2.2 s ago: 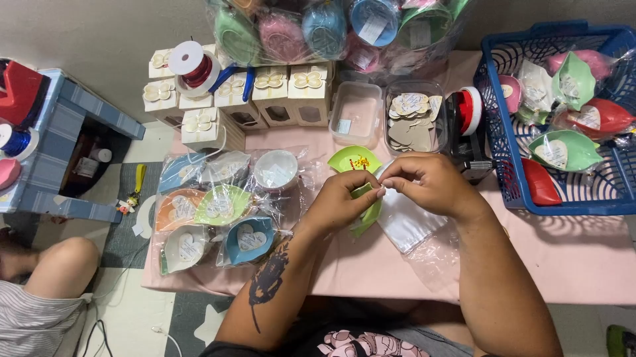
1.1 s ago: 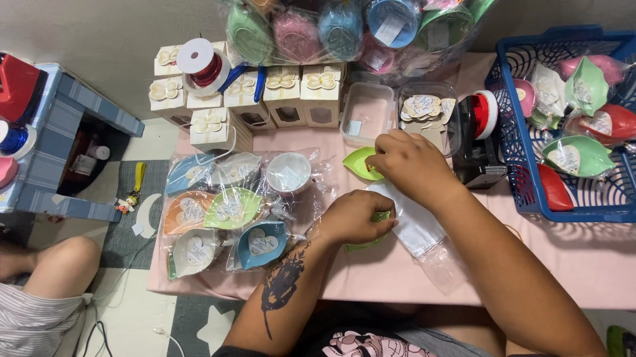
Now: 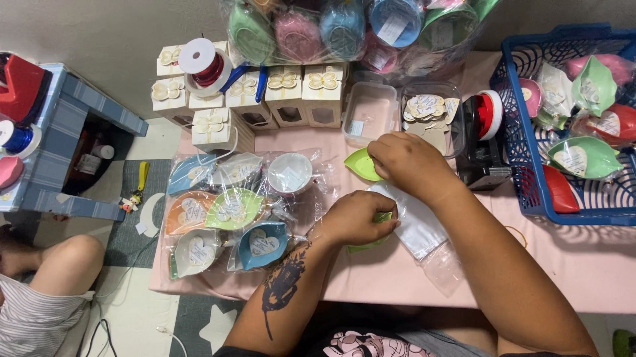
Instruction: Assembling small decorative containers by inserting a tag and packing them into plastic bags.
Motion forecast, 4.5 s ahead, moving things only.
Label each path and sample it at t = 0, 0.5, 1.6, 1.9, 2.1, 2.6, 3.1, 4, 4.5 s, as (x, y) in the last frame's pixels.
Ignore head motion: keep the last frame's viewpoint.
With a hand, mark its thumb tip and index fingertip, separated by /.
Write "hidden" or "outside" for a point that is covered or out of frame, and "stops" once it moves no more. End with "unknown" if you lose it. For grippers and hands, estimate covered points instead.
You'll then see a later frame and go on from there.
lime green leaf dish with tag in clear bag: (378, 222) (384, 216) (380, 215) (379, 216) (380, 222) (380, 220) (382, 214) (389, 216) (388, 219)
small gold twist tie: hidden (404, 168) (399, 185) (400, 187) (397, 194) (398, 188) (400, 183) (403, 189) (404, 190)
left hand: (394, 225)/(390, 223) (403, 191)/(404, 190) (399, 185)/(393, 175) (398, 189)/(393, 182) (403, 199)/(399, 190) (405, 194)/(402, 185) (400, 186)/(396, 177) (397, 192)/(397, 196) (396, 185)/(400, 183)
right hand: (377, 159)/(381, 159) (414, 165)/(409, 162) (400, 184)/(397, 178) (403, 191)/(396, 167) (401, 197)/(393, 185) (403, 186)/(400, 178) (402, 179)/(399, 175) (407, 181)/(405, 176) (409, 183)/(407, 177)

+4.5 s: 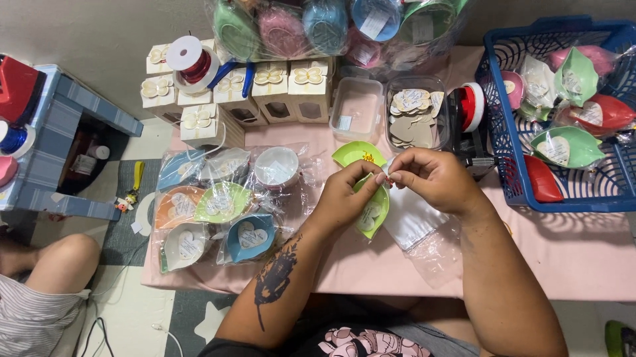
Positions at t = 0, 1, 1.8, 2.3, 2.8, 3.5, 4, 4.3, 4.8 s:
lime green leaf dish with tag in clear bag: (373, 210) (369, 214) (362, 221) (374, 208) (377, 200) (376, 184) (504, 143) (584, 139) (556, 137)
left hand: (380, 177)/(384, 174) (388, 187)/(390, 181) (391, 190)/(392, 190) (387, 187)/(389, 182) (366, 182)/(369, 174) (356, 173)/(360, 155) (368, 178)/(371, 164) (370, 175)/(373, 168) (390, 193)/(384, 182)
right hand: (392, 174)/(390, 169) (389, 182)/(388, 178) (388, 192)/(387, 190) (392, 187)/(393, 180) (385, 186)/(382, 179) (403, 163)/(404, 163) (565, 129)/(570, 122) outside (517, 177)/(508, 168)

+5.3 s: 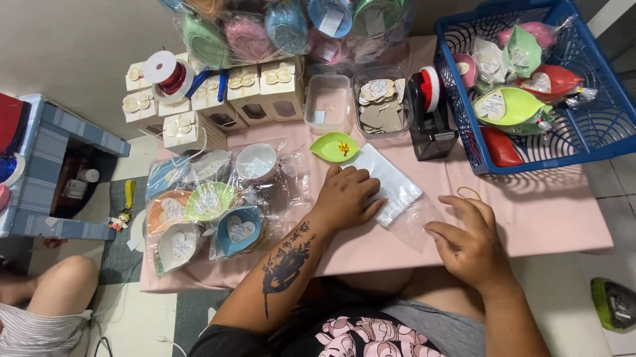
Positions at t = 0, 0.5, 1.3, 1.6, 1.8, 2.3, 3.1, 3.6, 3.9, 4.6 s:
clear plastic bag: hidden (402, 197) (417, 205) (383, 183) (381, 166) (366, 164) (339, 155) (342, 146) (362, 154) (365, 157)
left hand: (383, 201)/(370, 195) (381, 199)/(367, 195) (377, 191)/(379, 181) (390, 200)/(391, 186) (365, 168)/(371, 164) (369, 162)/(358, 148) (328, 138)/(334, 153) (336, 143)/(339, 152) (348, 145)/(345, 146) (350, 149)/(345, 148)
right hand: (432, 231)/(428, 228) (404, 209)/(412, 205) (436, 189)/(438, 186) (373, 155)/(366, 153) (381, 150)/(375, 108) (370, 152)/(373, 142) (361, 160)/(365, 143) (368, 145)/(378, 131) (373, 133)/(387, 128) (378, 130)/(384, 130)

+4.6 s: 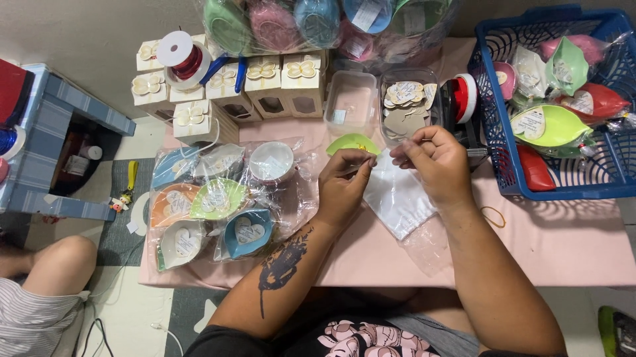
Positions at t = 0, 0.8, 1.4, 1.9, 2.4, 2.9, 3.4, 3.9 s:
red leaf-shaped dish: (536, 169) (536, 169) (536, 169) (536, 169) (536, 169) (540, 163) (566, 140) (440, 127)
clear plastic bag: (386, 169) (366, 168) (360, 179) (356, 173) (357, 169) (360, 167) (357, 169) (348, 166)
left hand: (370, 158)/(365, 156) (328, 155)/(347, 122) (335, 151)/(343, 120) (354, 150)/(353, 129) (362, 155)/(365, 130) (367, 156)/(369, 132) (368, 158)/(369, 133) (360, 154)/(357, 127)
right hand: (403, 141)/(409, 141) (363, 186)/(353, 179) (354, 226)/(345, 158) (453, 177)/(447, 168) (550, 173)/(569, 183) (577, 161)/(570, 168) (589, 148)/(610, 134) (456, 113)/(447, 108)

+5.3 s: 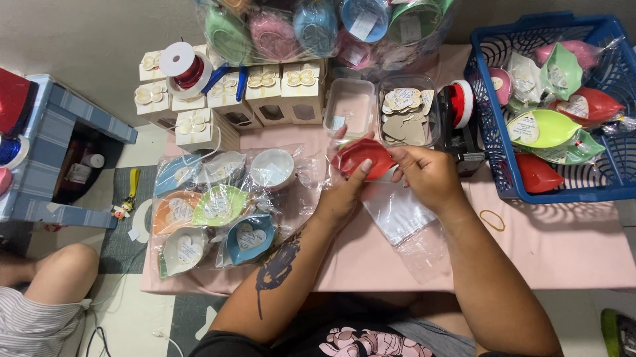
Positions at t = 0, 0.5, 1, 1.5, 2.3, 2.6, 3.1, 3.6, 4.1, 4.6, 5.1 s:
red leaf-shaped dish: (362, 160) (381, 159) (361, 164) (352, 162) (362, 164) (369, 167) (365, 167) (362, 174) (353, 171) (362, 175) (366, 179)
clear plastic bag: (358, 162) (388, 157) (374, 152) (365, 152) (376, 155) (379, 159) (375, 160) (369, 169) (365, 166) (368, 172) (368, 174)
heart-shaped paper tag: hidden hidden hidden hidden (399, 141) (367, 172) (368, 171) (362, 180) (357, 177) (363, 182) hidden
left hand: (368, 160)/(339, 129) (362, 158)/(362, 143) (345, 148)/(351, 139) (325, 155)/(338, 137) (350, 157)/(357, 140) (357, 159)/(361, 144) (356, 161)/(340, 137) (379, 181)/(361, 144) (370, 174)/(350, 144) (375, 183)/(362, 153) (379, 190)/(369, 158)
right hand: (397, 148)/(387, 154) (401, 145)/(409, 138) (417, 135)/(411, 126) (408, 130)/(402, 130) (410, 137)/(412, 130) (402, 146)/(398, 134) (391, 151)/(394, 149) (379, 160)/(382, 161) (393, 154)/(384, 152) (376, 176)/(375, 159) (376, 165)/(373, 158)

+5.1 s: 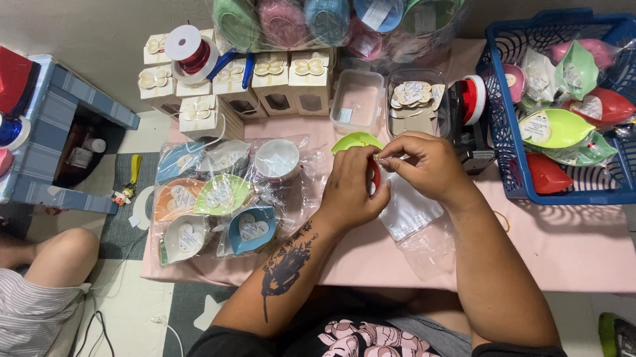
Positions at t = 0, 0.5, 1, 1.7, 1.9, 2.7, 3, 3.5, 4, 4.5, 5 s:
left hand: (386, 186)/(377, 152) (382, 179)/(378, 162) (383, 186)/(380, 170) (383, 181)/(380, 163) (386, 182)/(379, 163) (394, 184)/(384, 155) (397, 181)/(385, 148) (380, 164)/(378, 155) (374, 165)/(377, 161) (380, 173)/(388, 159) (395, 181)/(389, 162)
right hand: (384, 159)/(381, 153) (381, 161)/(375, 154) (386, 178)/(374, 173) (384, 172)/(382, 167) (385, 168)/(384, 160) (392, 159)/(387, 160) (393, 160)/(390, 160) (385, 160)/(385, 158) (384, 160)/(383, 160) (396, 164)/(393, 164) (397, 162)/(396, 157)

